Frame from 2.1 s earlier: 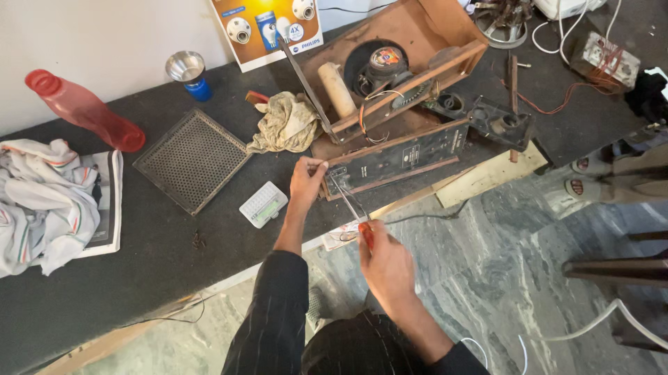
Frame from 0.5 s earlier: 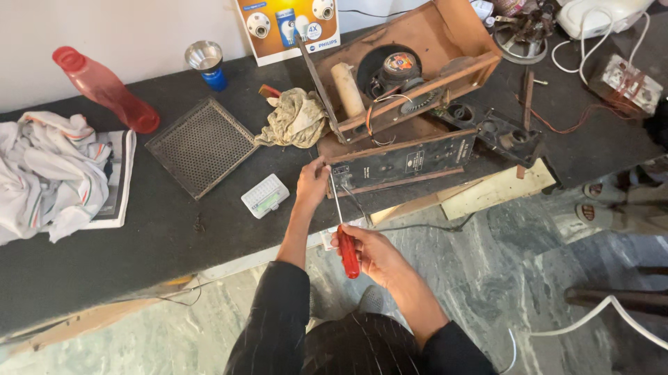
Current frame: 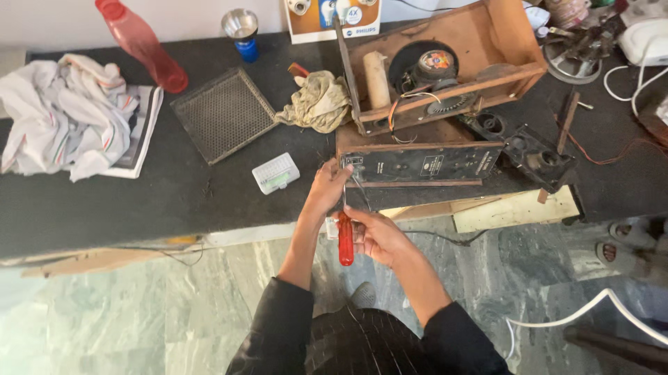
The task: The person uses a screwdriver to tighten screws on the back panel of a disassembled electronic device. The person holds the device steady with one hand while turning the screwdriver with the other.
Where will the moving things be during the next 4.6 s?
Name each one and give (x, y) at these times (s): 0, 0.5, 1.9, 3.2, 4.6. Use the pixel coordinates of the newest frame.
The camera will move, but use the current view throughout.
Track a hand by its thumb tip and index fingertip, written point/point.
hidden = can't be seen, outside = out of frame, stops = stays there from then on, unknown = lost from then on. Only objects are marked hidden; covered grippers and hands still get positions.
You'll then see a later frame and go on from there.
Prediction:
left hand: (349, 166)/(339, 161) (354, 190)/(351, 195) (332, 209)/(341, 205) (334, 212)/(351, 220) (325, 217)/(336, 218)
right hand: (349, 208)/(336, 219) (349, 198)/(342, 206) (332, 165)/(343, 164) (333, 170)/(348, 139) (332, 174)/(347, 141)

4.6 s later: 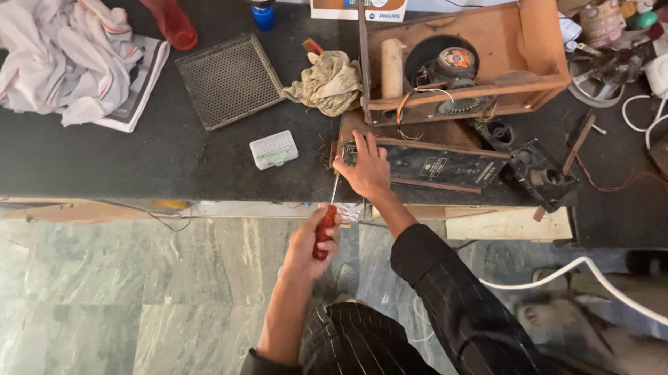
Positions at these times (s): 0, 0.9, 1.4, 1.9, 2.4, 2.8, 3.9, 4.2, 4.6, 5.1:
red-handled screwdriver: (332, 205) (331, 200) (329, 197) (330, 199) (325, 193) (327, 199) (326, 196) (325, 199) (328, 201) (331, 203)
left hand: (322, 207)/(334, 209) (322, 201)/(339, 203) (329, 200)/(328, 197) (324, 200)/(339, 209) (319, 191)/(327, 204) (329, 206)/(336, 214) (329, 202)/(324, 204) (323, 198)/(338, 208) (332, 208)/(322, 211) (331, 209)/(334, 223)
right hand: (336, 163)/(357, 131) (336, 157)/(357, 128) (341, 156)/(357, 131) (346, 155)/(358, 129) (348, 161)/(354, 131) (356, 161)/(352, 130) (359, 156)/(355, 129) (355, 146)/(355, 128) stops

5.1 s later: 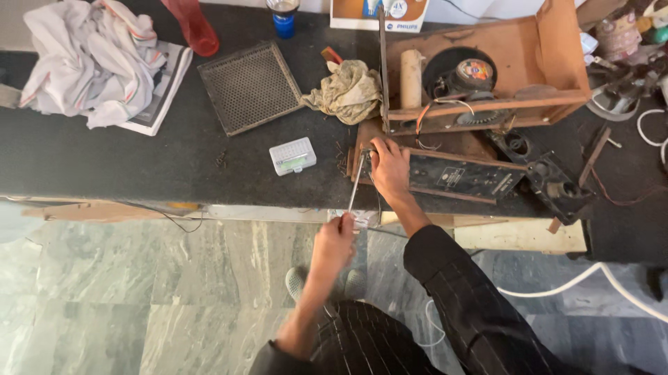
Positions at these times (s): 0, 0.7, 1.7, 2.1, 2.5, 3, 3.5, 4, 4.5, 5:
red-handled screwdriver: (350, 210) (350, 210) (346, 209) (348, 211) (345, 213) (346, 207) (343, 204) (350, 198) stops
left hand: (350, 216)/(352, 230) (357, 216)/(360, 231) (348, 221)/(337, 218) (344, 213)/(357, 222) (348, 219)/(341, 223) (337, 208)/(356, 216) (333, 204)/(348, 209) (342, 202)/(362, 207) stops

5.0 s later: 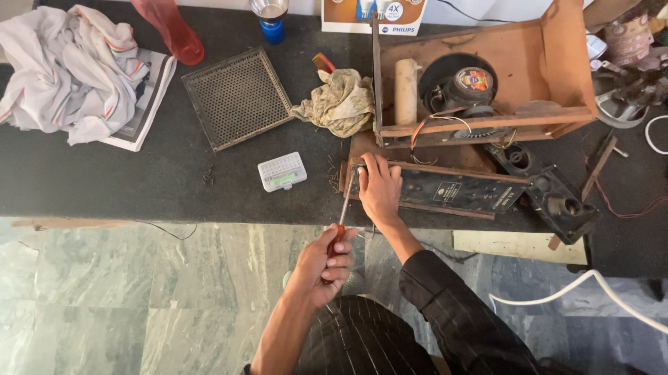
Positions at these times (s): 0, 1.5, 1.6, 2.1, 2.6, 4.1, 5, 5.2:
red-handled screwdriver: (341, 224) (332, 231) (334, 232) (337, 232) (336, 232) stops
left hand: (333, 226)/(354, 233) (318, 239)/(342, 241) (323, 238)/(342, 246) (329, 236)/(342, 242) (339, 249)/(330, 251) (335, 244)/(326, 247) (335, 237)/(328, 242) (318, 241)/(343, 250)

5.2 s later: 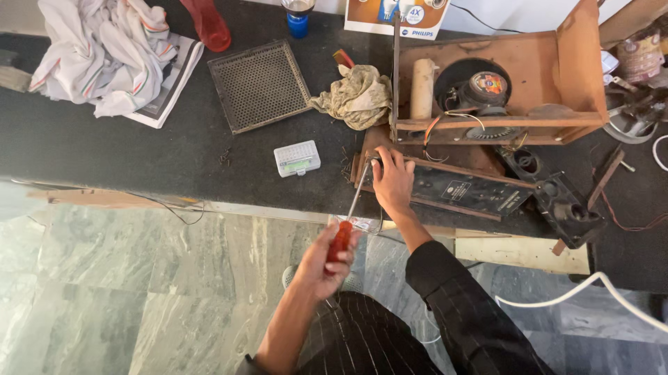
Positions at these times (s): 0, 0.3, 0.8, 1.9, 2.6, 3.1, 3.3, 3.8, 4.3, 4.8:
left hand: (334, 223)/(357, 234) (354, 228)/(359, 239) (334, 224)/(352, 226) (351, 235)/(340, 237) (350, 228)/(360, 239) (345, 224)/(341, 226) (339, 232)/(355, 234) (349, 232)/(342, 233) (347, 231)/(361, 243) (345, 229)/(352, 232)

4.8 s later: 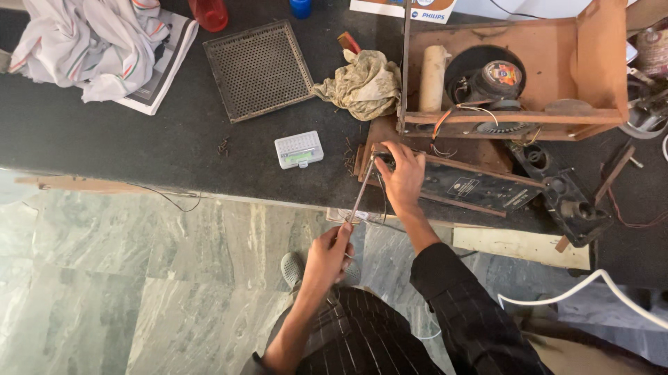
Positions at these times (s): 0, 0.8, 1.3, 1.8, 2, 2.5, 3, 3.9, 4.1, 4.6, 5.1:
red-handled screwdriver: (350, 220) (340, 218) (338, 221) (345, 224) (350, 225) (351, 228) (353, 222) (364, 227) (375, 230) (364, 223) (361, 223)
left hand: (349, 227)/(355, 230) (326, 221)/(341, 224) (323, 225)/(338, 227) (332, 230)/(347, 232) (339, 231)/(354, 235) (342, 233)/(356, 236) (349, 229)/(352, 223) (369, 201)/(366, 200) (377, 187)/(370, 180) (370, 155)/(371, 144) (368, 156)/(372, 147)
right hand: (378, 161)/(386, 143) (375, 161)/(385, 143) (376, 160)/(385, 144) (374, 163)/(385, 142) (383, 167)/(390, 155) (377, 164)/(373, 167) (373, 174)/(364, 174) (379, 197)/(360, 190) (376, 207)/(363, 208) (358, 234)/(368, 209) (350, 233)/(357, 221)

